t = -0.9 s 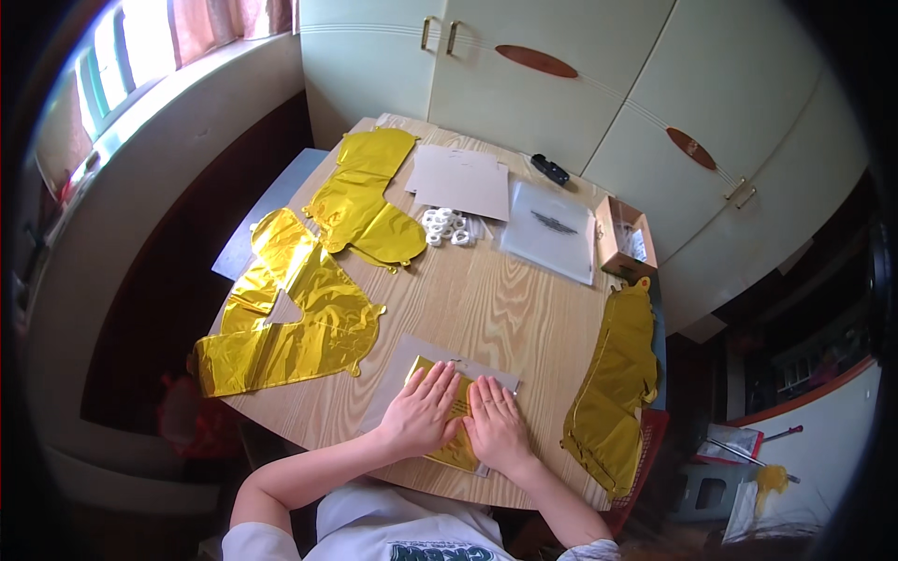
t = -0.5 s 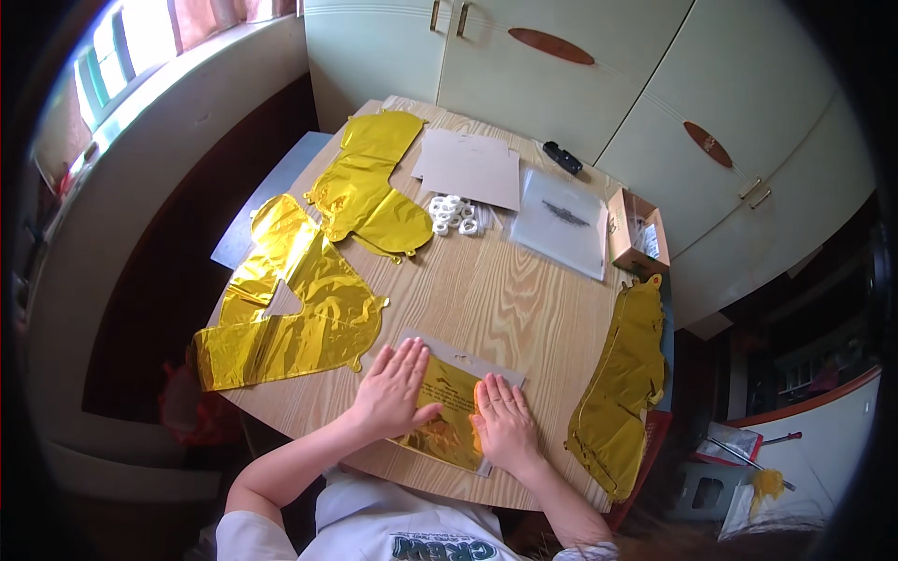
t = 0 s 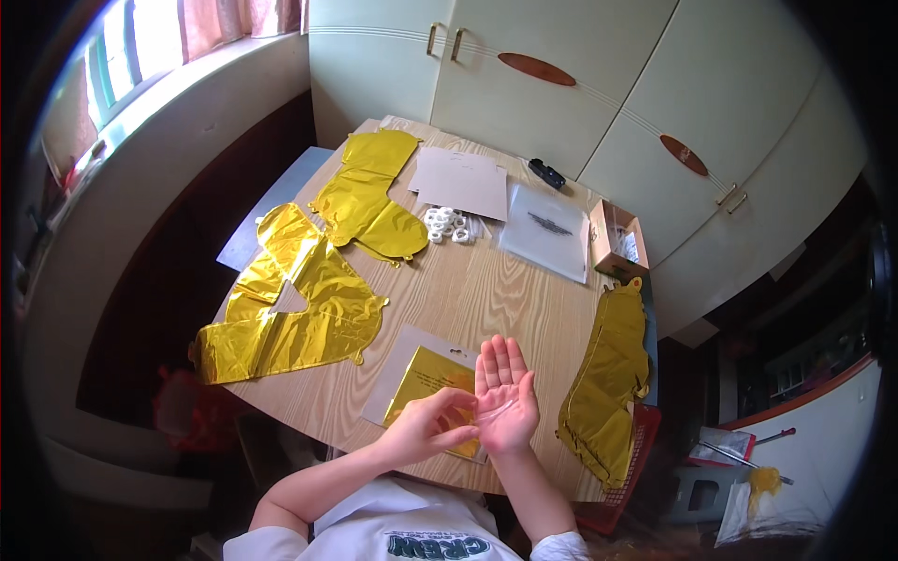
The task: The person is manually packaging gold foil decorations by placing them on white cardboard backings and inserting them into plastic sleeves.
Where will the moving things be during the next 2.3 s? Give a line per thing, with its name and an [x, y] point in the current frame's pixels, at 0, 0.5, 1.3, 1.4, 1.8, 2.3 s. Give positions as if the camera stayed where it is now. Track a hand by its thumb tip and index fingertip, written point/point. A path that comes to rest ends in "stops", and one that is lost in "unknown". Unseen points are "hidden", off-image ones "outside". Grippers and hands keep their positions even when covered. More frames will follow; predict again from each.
gold foil decoration in clear sleeve with cardboard backing: [432, 391] [432, 391] [432, 391] [432, 391] [432, 391] [455, 372]
left hand: [476, 430]/[475, 401] [332, 488]/[337, 485] [269, 444]/[279, 452] [284, 450]/[278, 449] [310, 466]/[331, 466] [387, 367]/[377, 295]
right hand: [535, 372]/[507, 338] [472, 414]/[449, 399] outside unknown

